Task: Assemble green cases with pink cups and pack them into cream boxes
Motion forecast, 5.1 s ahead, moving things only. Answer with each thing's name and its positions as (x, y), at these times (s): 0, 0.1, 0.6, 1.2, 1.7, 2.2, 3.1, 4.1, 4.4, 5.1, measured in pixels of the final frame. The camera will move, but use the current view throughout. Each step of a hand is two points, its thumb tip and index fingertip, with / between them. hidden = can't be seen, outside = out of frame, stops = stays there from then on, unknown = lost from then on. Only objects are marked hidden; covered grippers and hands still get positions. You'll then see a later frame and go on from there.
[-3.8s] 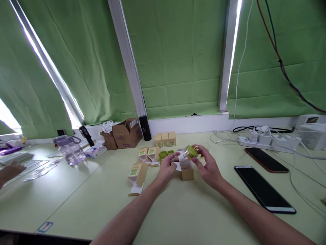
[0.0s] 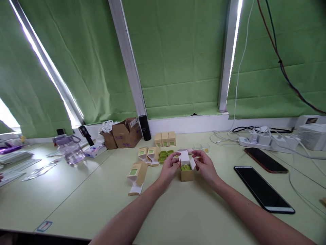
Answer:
left hand: (183, 162)/(181, 156) (185, 162)/(181, 156) (186, 165)/(180, 157) (186, 165)/(180, 156) (186, 164)/(179, 156) (185, 165)/(181, 162) (182, 160)/(182, 161) (184, 169)/(184, 162) (185, 167)/(184, 161) (178, 162)/(179, 157)
right hand: (195, 159)/(192, 154) (194, 159)/(193, 154) (193, 162)/(192, 155) (188, 163)/(189, 156) (188, 164)/(188, 157) (188, 163)/(188, 157) (191, 168)/(189, 166) (192, 171)/(192, 174) (193, 172)/(189, 168) (194, 172)/(187, 161)

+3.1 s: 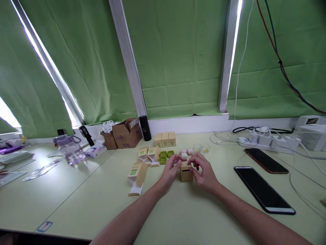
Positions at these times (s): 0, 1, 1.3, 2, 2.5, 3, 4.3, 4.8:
cream cardboard box: (186, 172) (186, 172) (186, 172) (186, 171) (187, 169) (188, 168) (178, 138) (181, 139)
left hand: (183, 160)/(182, 161) (184, 169)/(184, 162) (185, 167)/(184, 161) (178, 162)/(179, 158) (174, 158)/(176, 158) (189, 172)/(191, 157) (182, 143)/(185, 136) (191, 150)/(188, 143)
right hand: (191, 168)/(190, 166) (192, 171)/(193, 174) (194, 173)/(189, 168) (194, 172)/(187, 162) (198, 160)/(194, 155) (198, 171)/(195, 169) (196, 170)/(194, 165) (196, 170)/(194, 165)

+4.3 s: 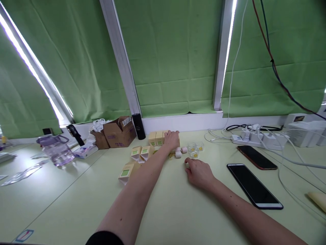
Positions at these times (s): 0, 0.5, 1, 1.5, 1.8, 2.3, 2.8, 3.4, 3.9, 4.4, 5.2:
green case shell: (153, 162) (153, 162) (153, 162) (153, 162) (153, 162) (153, 162) (153, 162) (153, 162) (154, 162) (166, 159) (174, 164)
left hand: (175, 142)/(179, 135) (185, 149)/(181, 142) (184, 142)/(180, 137) (184, 140)/(180, 137) (184, 140)/(177, 133) (186, 139)/(184, 133) (160, 145)/(164, 144) (150, 164)/(153, 163) (149, 164)/(154, 166) (163, 163)/(167, 164) (173, 168)/(177, 158)
right hand: (189, 170)/(187, 165) (189, 169)/(187, 165) (189, 169)/(187, 165) (189, 169)/(187, 164) (189, 170)/(187, 164) (189, 170)/(187, 165) (188, 170)/(186, 168) (187, 171)/(184, 168) (187, 171)/(184, 169) (187, 171)/(183, 166) (182, 168)/(179, 155)

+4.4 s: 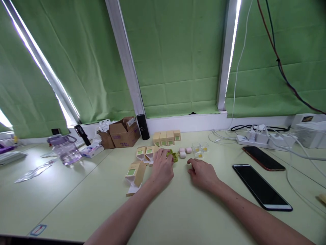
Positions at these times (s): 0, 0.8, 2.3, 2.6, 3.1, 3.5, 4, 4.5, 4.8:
green case shell: (174, 157) (183, 161) (183, 160) (183, 158) (184, 158) (184, 163) (172, 151) stops
left hand: (169, 162)/(173, 163) (179, 167)/(183, 157) (178, 159)/(179, 156) (176, 159)/(180, 157) (177, 161)/(179, 159) (180, 167)/(185, 156) (174, 156)/(171, 146) stops
right hand: (193, 171)/(189, 165) (188, 166)/(185, 154) (187, 165)/(184, 155) (186, 165)/(184, 154) (186, 162)/(184, 155) (184, 163)/(182, 160) (184, 171)/(179, 168) (177, 170)/(174, 165) (178, 169)/(175, 166)

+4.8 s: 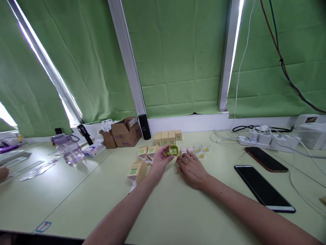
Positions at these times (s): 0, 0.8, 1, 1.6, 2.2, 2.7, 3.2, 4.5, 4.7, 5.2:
green case shell: (174, 150) (180, 155) (182, 156) (183, 157) (185, 159) stops
small yellow plastic insert: hidden (192, 153) (194, 154) (191, 155) (188, 159) (188, 161) hidden hidden (184, 158) (183, 159)
left hand: (175, 156)/(171, 146) (180, 160)/(177, 150) (182, 162)/(180, 152) (182, 163)/(181, 152) (184, 167)/(184, 155) (186, 167)/(185, 155) (187, 168)/(186, 156) (182, 160)/(183, 154) (182, 159)/(183, 158) (184, 158)/(183, 160)
right hand: (180, 169)/(177, 166) (193, 152)/(192, 155) (196, 150)/(195, 156) (192, 157)/(193, 155) (191, 160)/(188, 158) (192, 160)/(188, 160) (191, 161)/(188, 162) (192, 162)/(188, 152) stops

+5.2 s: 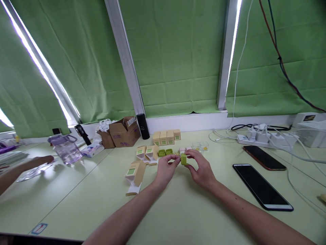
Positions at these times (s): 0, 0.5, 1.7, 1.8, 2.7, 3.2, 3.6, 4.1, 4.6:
left hand: (181, 158)/(181, 160) (181, 158)/(180, 161) (181, 158)/(179, 161) (181, 158)/(179, 161) (179, 166)/(180, 152) (180, 164)/(181, 154) (179, 164)/(181, 154) (180, 164)/(181, 154) (177, 164)/(180, 152)
right hand: (188, 163)/(185, 154) (188, 163)/(185, 155) (188, 163)/(185, 154) (188, 163)/(185, 154) (189, 164)/(183, 156) (188, 164)/(180, 158) (188, 164)/(181, 158) (188, 164)/(180, 161) (191, 153)/(189, 157)

